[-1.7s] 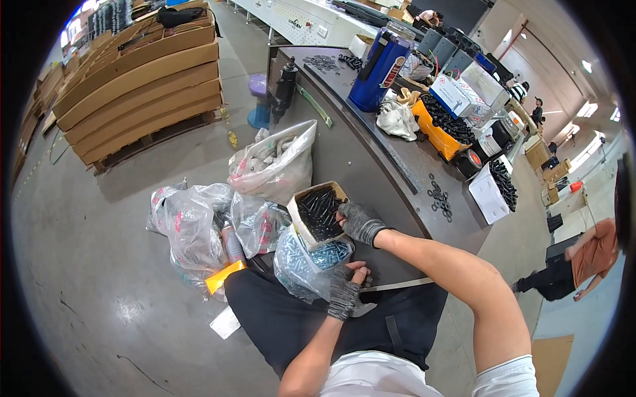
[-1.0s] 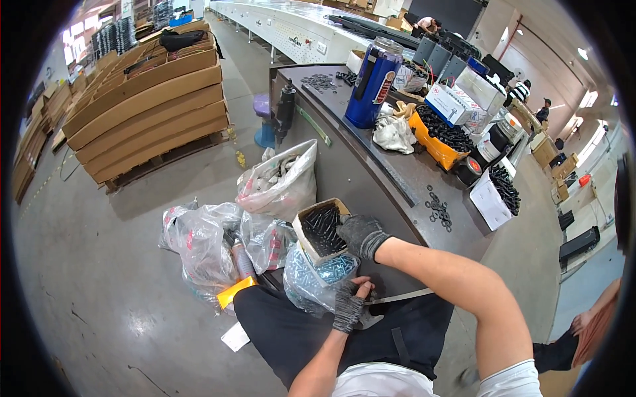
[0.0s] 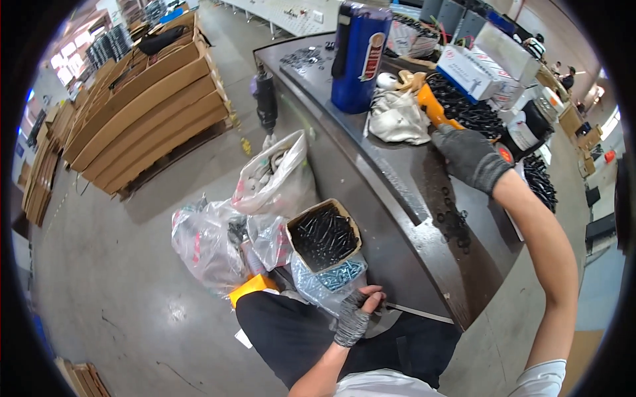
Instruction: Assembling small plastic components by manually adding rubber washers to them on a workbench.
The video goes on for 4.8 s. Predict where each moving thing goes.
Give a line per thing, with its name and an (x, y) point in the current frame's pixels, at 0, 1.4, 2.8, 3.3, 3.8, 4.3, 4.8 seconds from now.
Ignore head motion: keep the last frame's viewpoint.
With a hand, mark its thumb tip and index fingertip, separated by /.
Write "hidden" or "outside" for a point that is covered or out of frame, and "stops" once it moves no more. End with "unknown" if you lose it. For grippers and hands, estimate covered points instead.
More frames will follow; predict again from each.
black plastic pin: hidden (454, 326) (434, 277) (434, 282) (429, 292) (442, 293) (432, 282)
black plastic pin: hidden (466, 321) (439, 287) (437, 292) (436, 300) (448, 302) (447, 299)
left hand: (378, 294)/(381, 289) (450, 327)/(453, 318) (429, 293)/(424, 279) (430, 299)/(423, 283) (428, 307)/(422, 292) (439, 308)/(435, 294) (428, 298)/(425, 283)
right hand: (448, 153)/(442, 143) (465, 330)/(467, 317) (473, 229)/(471, 218) (467, 273)/(474, 245) (463, 319)/(468, 303) (477, 299)/(481, 298) (461, 308)/(466, 305)

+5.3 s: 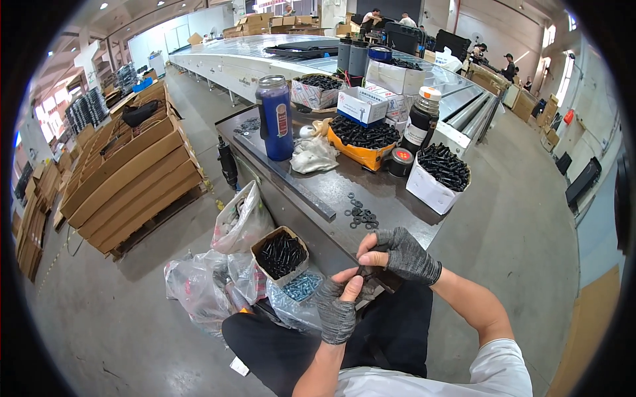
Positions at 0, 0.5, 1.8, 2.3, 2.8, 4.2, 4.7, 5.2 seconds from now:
black plastic pin: (359, 271) (356, 271) (358, 262) (348, 263) (343, 278) hidden hidden hidden
black plastic pin: (367, 276) (364, 278) (365, 268) (355, 268) (352, 291) hidden hidden hidden
left hand: (359, 278)/(358, 271) (354, 281)/(353, 272) (356, 269)/(354, 263) (348, 273)/(345, 266) (342, 290)/(343, 283) (283, 298)/(286, 293) stops
right hand: (364, 260)/(364, 258) (378, 223)/(380, 215) (361, 248)/(360, 244) (366, 273)/(360, 262) (359, 296)/(356, 284) (266, 250)/(263, 246) (266, 253)/(264, 245) (364, 182)/(368, 173)

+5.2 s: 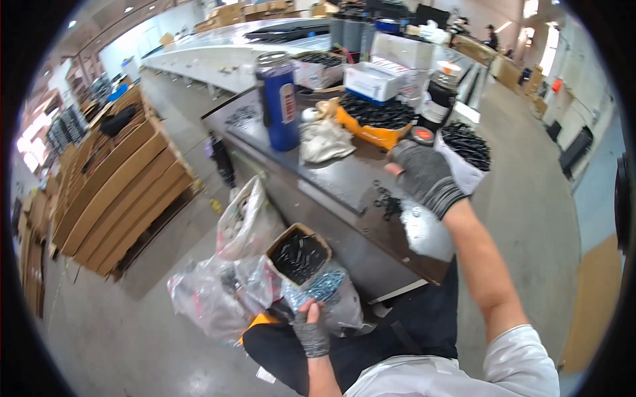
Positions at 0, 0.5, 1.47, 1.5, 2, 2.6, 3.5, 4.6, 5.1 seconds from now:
black plastic pin: hidden hidden (392, 268) (392, 268) (394, 268) (395, 247) (396, 243) (363, 297) (322, 304)
left hand: (312, 305)/(312, 299) (327, 309)/(325, 303) (393, 273)/(387, 266) (394, 273)/(387, 266) (394, 273)/(388, 266) (394, 256)/(389, 249) (396, 248)/(389, 242) (364, 302)/(359, 297) (327, 307)/(319, 300)
right hand: (391, 168)/(392, 157) (388, 170)/(383, 163) (400, 201)/(399, 194) (402, 198)/(401, 192) (404, 203)/(399, 196) (416, 200)/(411, 194) (419, 202)/(414, 197) (373, 297)/(362, 289) (323, 303)/(322, 296)

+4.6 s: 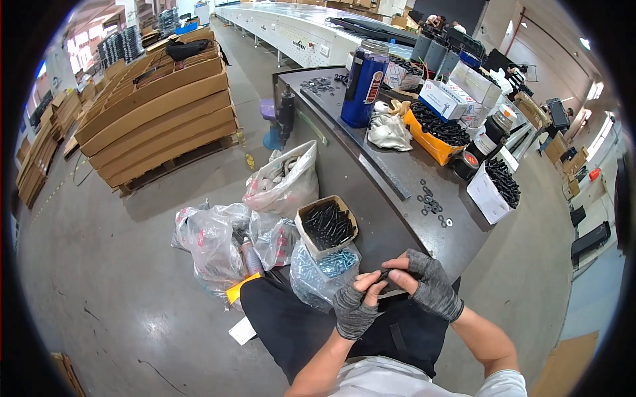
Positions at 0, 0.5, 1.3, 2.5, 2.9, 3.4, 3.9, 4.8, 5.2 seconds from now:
black plastic pin: (384, 275) (337, 274) hidden hidden hidden hidden hidden hidden hidden
pile of black rubber washers: (431, 204) (431, 204) (431, 204) hidden (377, 240) (370, 244) (356, 261) (320, 187) hidden
left hand: (380, 282)/(379, 274) (339, 280)/(335, 270) (308, 270)/(307, 264) (378, 232)/(383, 211) (354, 236)/(364, 224) (347, 239)/(358, 231) (339, 249)/(347, 247) (299, 173)/(308, 164) (290, 70)/(301, 69)
right hand: (394, 276)/(387, 266) (342, 272)/(341, 266) (307, 217)/(308, 213) (384, 239)/(383, 220) (456, 218)/(445, 207) (417, 307)/(410, 298) (389, 276)/(379, 261) (360, 232)/(363, 194) (444, 252)/(443, 244)

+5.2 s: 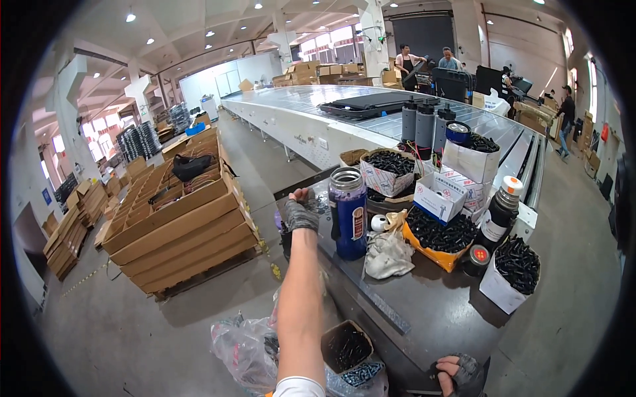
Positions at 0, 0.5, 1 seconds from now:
left hand: (288, 194)/(298, 190) (311, 183)/(317, 188) (298, 173)/(302, 169)

